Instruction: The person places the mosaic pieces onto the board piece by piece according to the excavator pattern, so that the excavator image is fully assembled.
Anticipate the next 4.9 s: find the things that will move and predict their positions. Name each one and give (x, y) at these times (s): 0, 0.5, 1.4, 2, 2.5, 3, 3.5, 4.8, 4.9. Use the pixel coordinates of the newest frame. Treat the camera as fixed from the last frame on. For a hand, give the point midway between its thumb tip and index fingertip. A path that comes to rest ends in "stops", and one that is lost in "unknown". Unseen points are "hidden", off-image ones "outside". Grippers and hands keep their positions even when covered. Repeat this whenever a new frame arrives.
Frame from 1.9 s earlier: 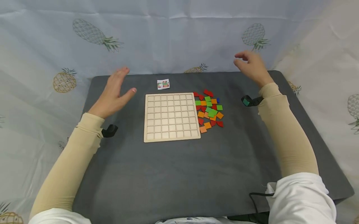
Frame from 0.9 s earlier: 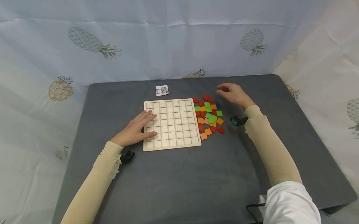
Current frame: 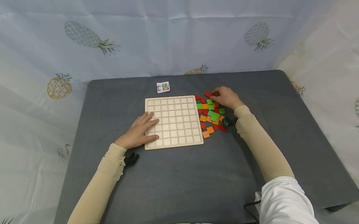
red quarter-circle tile: (211, 96) (211, 96) (190, 96) (185, 104) stops
right hand: (212, 95) (212, 95) (190, 94) (184, 102) (183, 104) (183, 104) (196, 93) (215, 100) (214, 99)

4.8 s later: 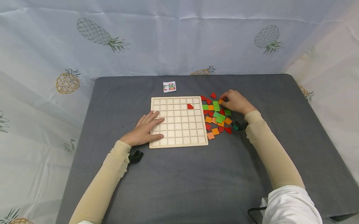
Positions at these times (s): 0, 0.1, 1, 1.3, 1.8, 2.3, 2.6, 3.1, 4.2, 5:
orange square tile: (222, 101) (221, 100) (202, 95) (188, 100) (184, 105) stops
red quarter-circle tile: (213, 95) (213, 95) (213, 95) (213, 95) (213, 95) (213, 95) (213, 95) hidden (212, 93) (186, 98)
right hand: (221, 102) (221, 101) (201, 96) (187, 102) (182, 106) (181, 107) (185, 103) (206, 90) (212, 93) (185, 99)

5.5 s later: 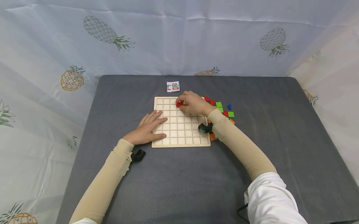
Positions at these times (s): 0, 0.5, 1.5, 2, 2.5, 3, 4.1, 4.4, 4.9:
green square tile: (219, 105) (219, 105) (219, 105) (219, 105) (219, 105) (219, 105) (218, 104) (219, 103) (211, 98)
right hand: (177, 106) (178, 108) (181, 108) (188, 100) (201, 97) (213, 96) (218, 104) (220, 103) (213, 97)

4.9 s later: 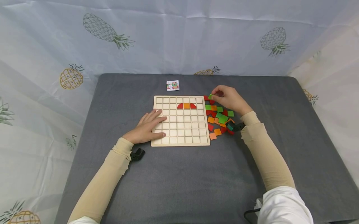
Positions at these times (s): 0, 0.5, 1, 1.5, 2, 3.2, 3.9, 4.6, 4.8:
green square tile: (211, 97) (200, 103) (196, 109) (194, 112) stops
green square tile: (220, 109) (220, 109) (220, 109) (220, 109) (220, 109) (220, 109) (219, 107) (219, 101) (214, 99)
right hand: (213, 96) (201, 101) (195, 106) (193, 109) (193, 110) (218, 102) (219, 106) (218, 101) (213, 98)

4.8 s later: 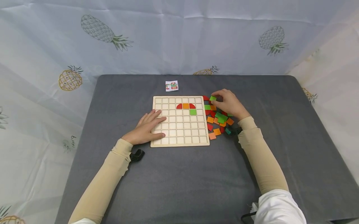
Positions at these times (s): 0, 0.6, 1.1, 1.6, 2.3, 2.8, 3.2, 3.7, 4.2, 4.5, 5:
green square tile: (213, 98) (196, 98) (194, 108) (193, 117) stops
green square tile: (208, 107) (208, 107) (208, 107) (208, 107) (208, 107) (208, 107) (208, 107) (207, 107) (209, 108) (207, 107) (192, 115)
right hand: (212, 98) (195, 99) (193, 109) (192, 119) (192, 119) (199, 111) (211, 105) (208, 106) (210, 108) (209, 108) (194, 115)

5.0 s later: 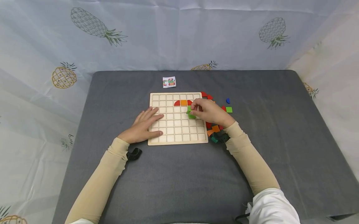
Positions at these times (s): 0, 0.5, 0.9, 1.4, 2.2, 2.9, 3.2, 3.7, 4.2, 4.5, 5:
green square tile: (229, 110) (229, 110) (229, 110) (228, 109) (227, 109) (218, 101) (204, 100) (182, 105) (177, 114) stops
right hand: (192, 113) (185, 115) (184, 116) (197, 106) (227, 108) (217, 100) (202, 100) (180, 106) (174, 115) stops

